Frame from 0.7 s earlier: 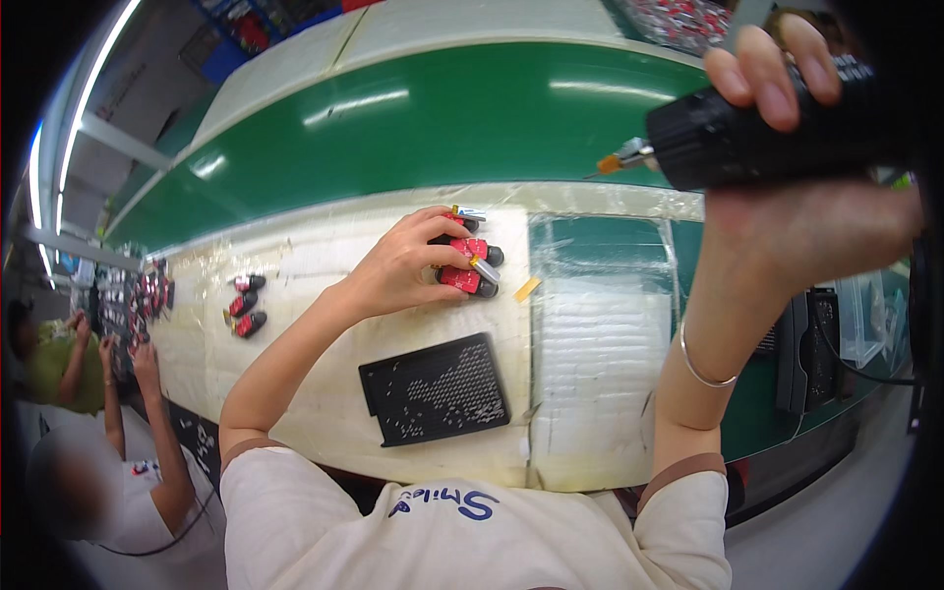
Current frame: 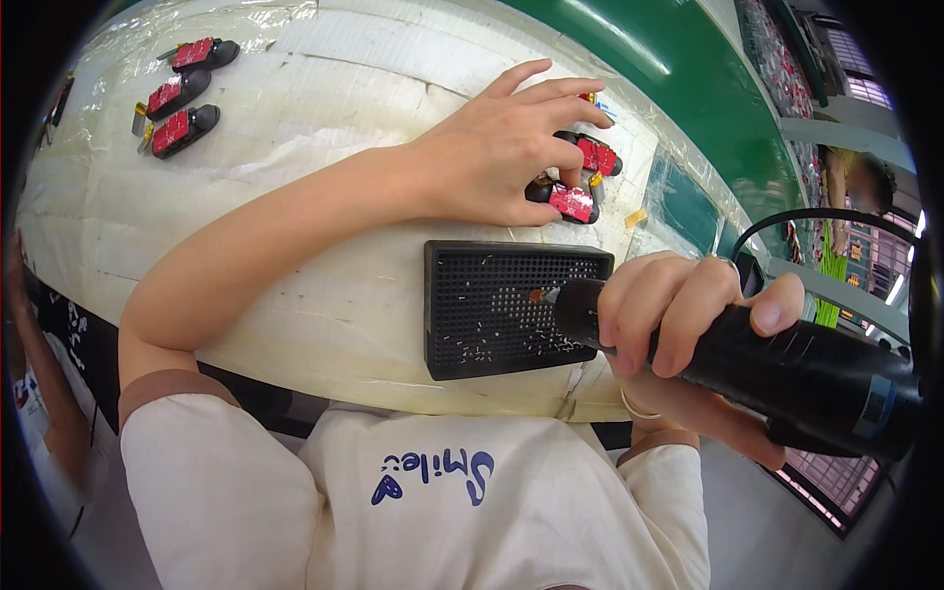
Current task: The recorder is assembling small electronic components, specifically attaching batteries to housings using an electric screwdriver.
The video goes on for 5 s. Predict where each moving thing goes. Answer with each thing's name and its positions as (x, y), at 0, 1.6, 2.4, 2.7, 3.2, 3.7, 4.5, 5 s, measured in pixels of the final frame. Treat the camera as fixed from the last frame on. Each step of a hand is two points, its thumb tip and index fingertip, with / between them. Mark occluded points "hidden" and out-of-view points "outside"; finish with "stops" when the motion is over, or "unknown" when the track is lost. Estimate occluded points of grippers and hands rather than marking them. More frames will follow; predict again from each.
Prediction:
black electric screwdriver: (745, 361) (748, 284) (737, 286) (708, 361) (699, 354) (763, 259) (698, 348) (695, 357)
black housing with red circuit board and battery: (568, 201) (567, 215) (571, 218) (575, 218) (573, 217) (568, 219) (440, 159) (352, 129)
black housing with red circuit board and battery: (593, 155) (593, 155) (593, 155) (593, 155) (593, 155) (593, 155) (593, 155) (590, 190)
left hand: (550, 197)/(557, 182) (549, 214)/(550, 193) (549, 220)/(554, 192) (553, 219)/(554, 196) (553, 214)/(551, 195) (548, 216)/(541, 195) (547, 145)/(560, 128) (548, 206)/(580, 177)
right hand: (762, 494)/(781, 315) (778, 480)/(821, 248) (770, 457)/(778, 235) (735, 516)/(781, 348) (708, 518)/(746, 345) (791, 426)/(806, 202) (727, 488)/(742, 320) (709, 498)/(730, 327)

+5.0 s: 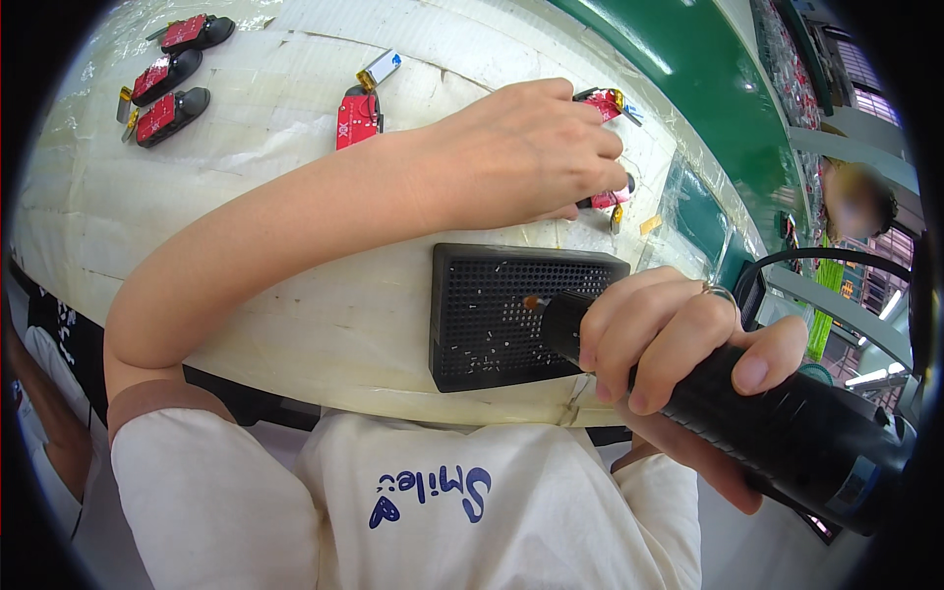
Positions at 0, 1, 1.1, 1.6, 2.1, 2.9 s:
black electric screwdriver: (723, 394) (771, 325) (766, 323) (714, 396) (714, 405) (791, 289)
black housing with red circuit board and battery: (606, 195) (597, 219) (593, 218) (568, 208) (569, 213) (561, 215)
left hand: (563, 210)/(598, 181) (550, 232)/(581, 209) (548, 234)/(578, 207) (533, 203)/(563, 177) (536, 214)/(547, 177) (528, 222)/(542, 193)
right hand: (721, 526)/(764, 372) (784, 478)/(812, 283) (777, 483)/(811, 283) (729, 538)/(775, 382) (703, 549)/(764, 396) (784, 457)/(827, 243)

